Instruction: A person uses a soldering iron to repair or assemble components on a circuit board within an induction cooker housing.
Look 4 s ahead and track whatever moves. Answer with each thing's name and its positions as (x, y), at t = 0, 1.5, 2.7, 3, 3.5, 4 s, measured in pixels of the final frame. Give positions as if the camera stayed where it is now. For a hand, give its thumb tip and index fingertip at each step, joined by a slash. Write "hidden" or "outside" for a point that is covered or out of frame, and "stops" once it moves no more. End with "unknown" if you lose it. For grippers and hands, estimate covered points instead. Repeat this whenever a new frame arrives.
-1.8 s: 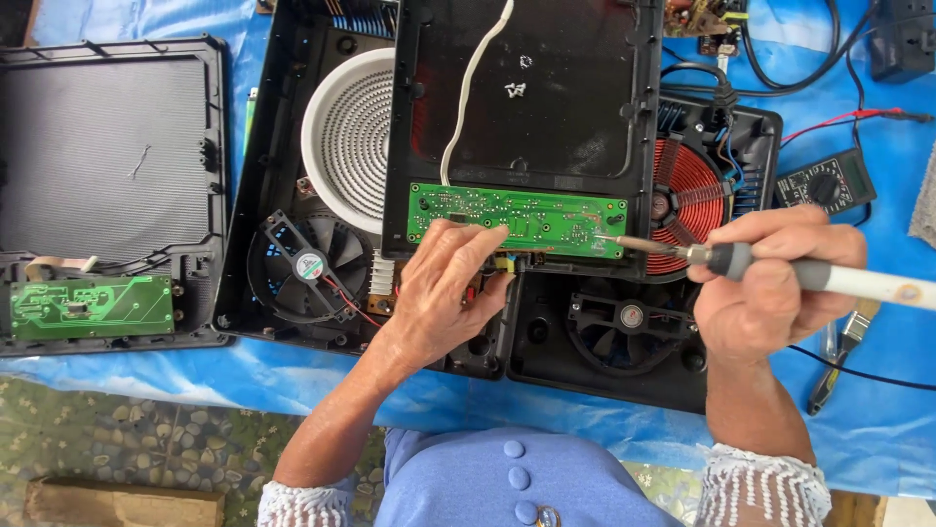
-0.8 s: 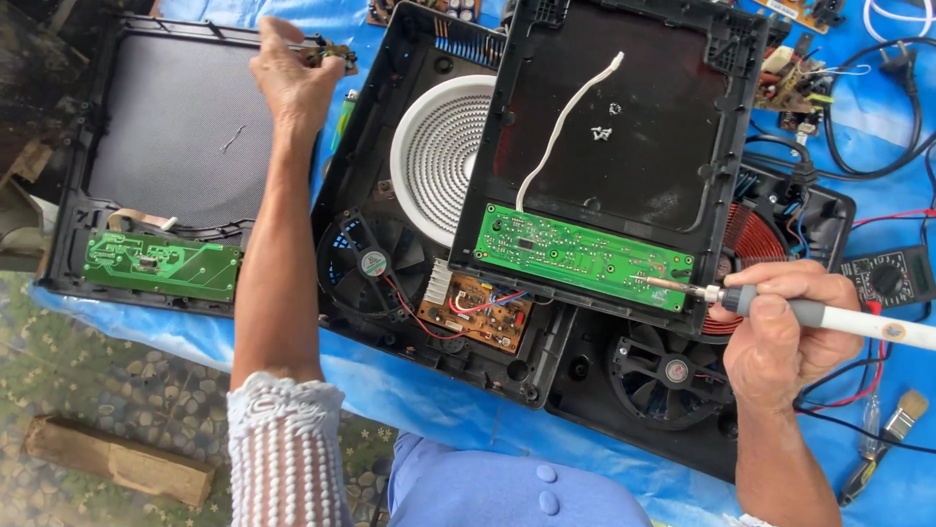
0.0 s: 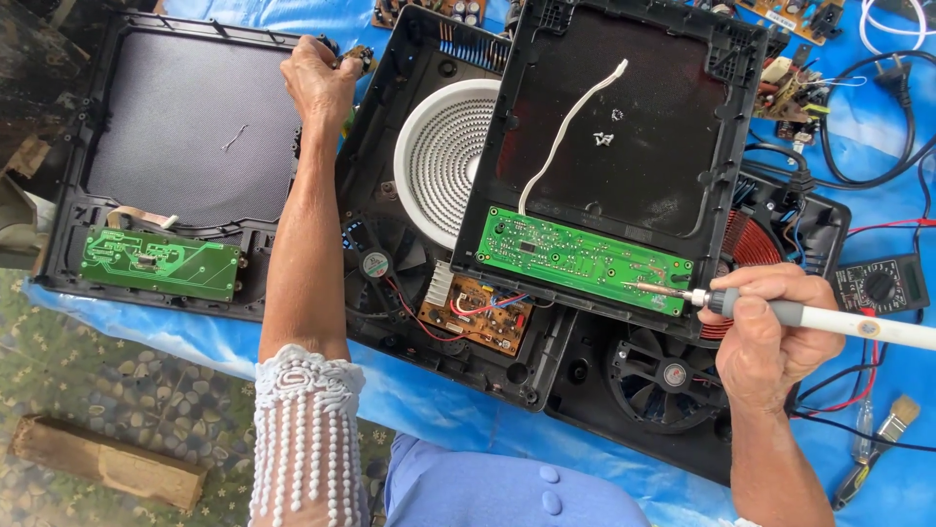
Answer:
white and grey soldering iron: (801, 315) (828, 320) (821, 314) (803, 311) (818, 319) (826, 317)
left hand: (353, 62)/(332, 63) (363, 71)/(338, 85) (346, 118)/(349, 120) (352, 116)/(348, 114) (352, 117)/(355, 109) (350, 105)/(338, 89)
right hand: (750, 293)/(753, 291) (745, 293)/(740, 290) (745, 290)/(745, 288) (734, 287)/(733, 284) (758, 290)/(761, 293) (774, 288)/(772, 289)

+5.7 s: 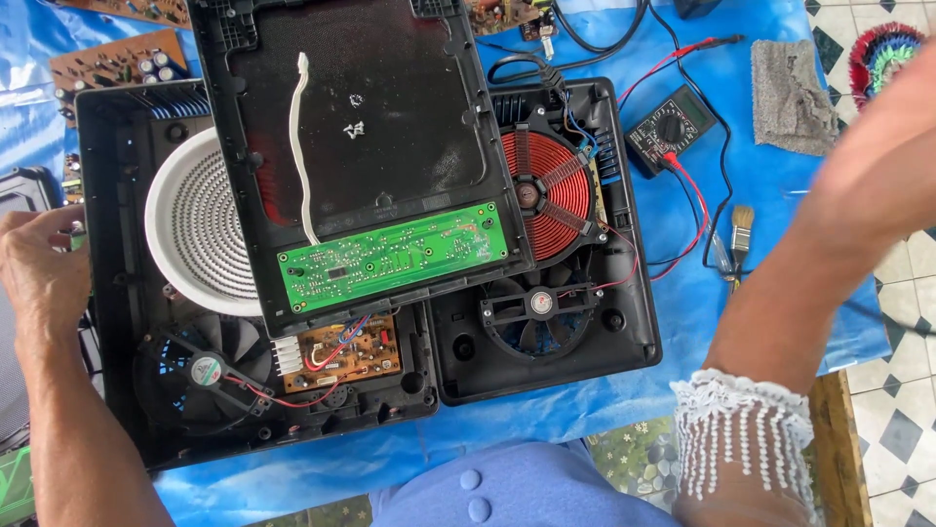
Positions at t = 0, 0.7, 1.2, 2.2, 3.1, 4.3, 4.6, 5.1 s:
white and grey soldering iron: hidden (537, 256) (542, 258) (620, 230) (601, 167) (616, 170) (620, 169) (625, 172)
left hand: (106, 216)/(82, 208) (93, 229)/(77, 211) (93, 233)/(78, 213) (60, 229)/(74, 215) (305, 160)/(294, 124) (439, 278)/(409, 221) (431, 274)/(409, 219) (431, 273)/(409, 221)
right hand: outside (481, 249)/(483, 234) (494, 252)/(497, 237) (590, 226)/(588, 215) (561, 157)/(560, 148) (566, 160)/(561, 173) (572, 157)/(567, 171) (571, 164)/(569, 180)

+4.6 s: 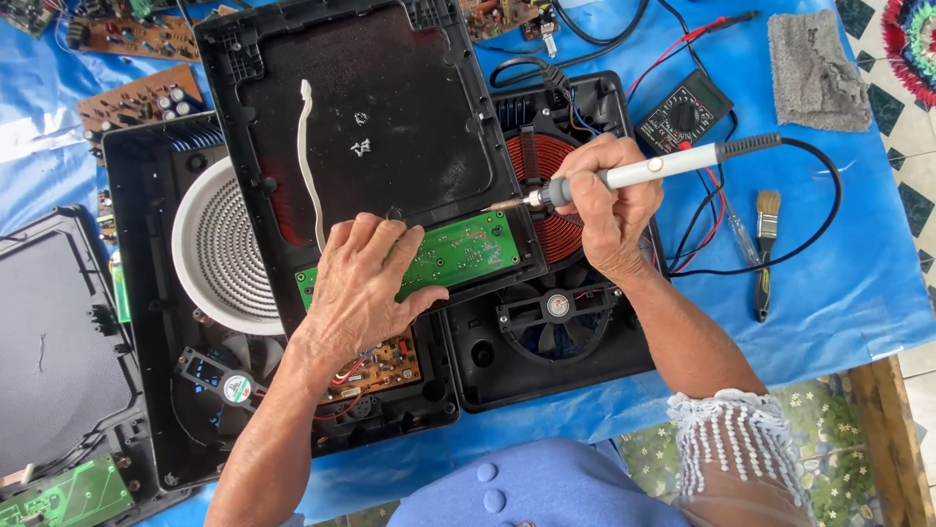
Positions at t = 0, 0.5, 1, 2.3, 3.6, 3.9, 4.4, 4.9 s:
white and grey soldering iron: (629, 174) (635, 177) (608, 217) (593, 197) (597, 178) (638, 189) (596, 203) (567, 217)
left hand: (445, 288)/(419, 236) (445, 286)/(420, 237) (442, 286)/(421, 237) (442, 285)/(421, 235) (437, 292)/(410, 235) (432, 292)/(407, 237) (430, 296)/(401, 243) (432, 298)/(400, 244)
right hand: (578, 166)/(575, 179) (578, 171)/(578, 187) (543, 210)/(547, 214) (532, 196)/(540, 198) (543, 177)/(547, 171) (574, 189)/(573, 177) (535, 214)/(535, 205) (512, 229)/(511, 223)

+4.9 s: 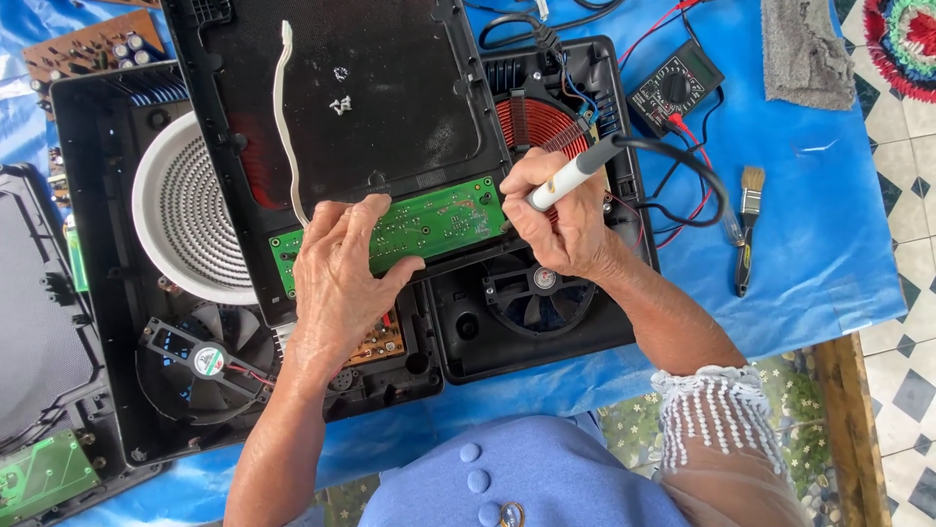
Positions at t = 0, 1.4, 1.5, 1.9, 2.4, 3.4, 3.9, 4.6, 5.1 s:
white and grey soldering iron: (563, 180) (605, 152) (609, 141) (607, 142) (559, 195) (528, 219) (524, 234) (542, 226) (536, 229)
left hand: (418, 268)/(386, 209) (404, 269)/(386, 203) (402, 270)/(385, 206) (403, 273)/(386, 211) (401, 272)/(386, 210) (391, 279)/(360, 221) (386, 281)/(363, 222) (387, 279)/(363, 221) (393, 275)/(364, 218)
right hand: (505, 192)/(504, 187) (551, 145)/(552, 140) (554, 138)/(551, 133) (552, 138)/(550, 136) (488, 202)/(506, 185) (463, 223)/(477, 211) (457, 230)/(472, 221) (478, 225)/(493, 220) (471, 231)/(484, 226)

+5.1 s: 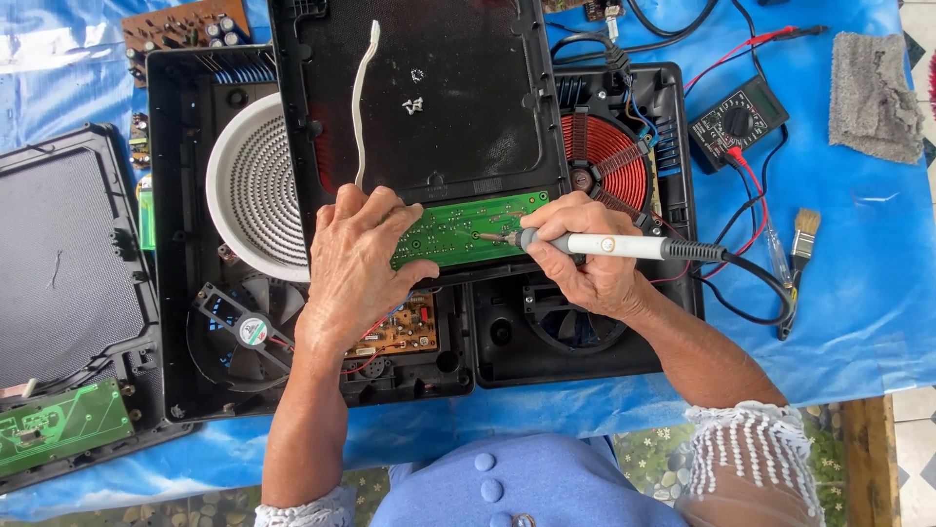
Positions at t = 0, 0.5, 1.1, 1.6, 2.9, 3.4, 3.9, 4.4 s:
white and grey soldering iron: (592, 243) (590, 245) (561, 267) (537, 269) (627, 233) (617, 228) (606, 228) (677, 196)
right hand: (528, 237)/(540, 234) (527, 237)/(539, 234) (495, 266)/(506, 250) (478, 272)/(482, 254) (553, 227)/(560, 219) (548, 221)/(552, 217) (539, 223)/(546, 216) (600, 198)/(603, 195)

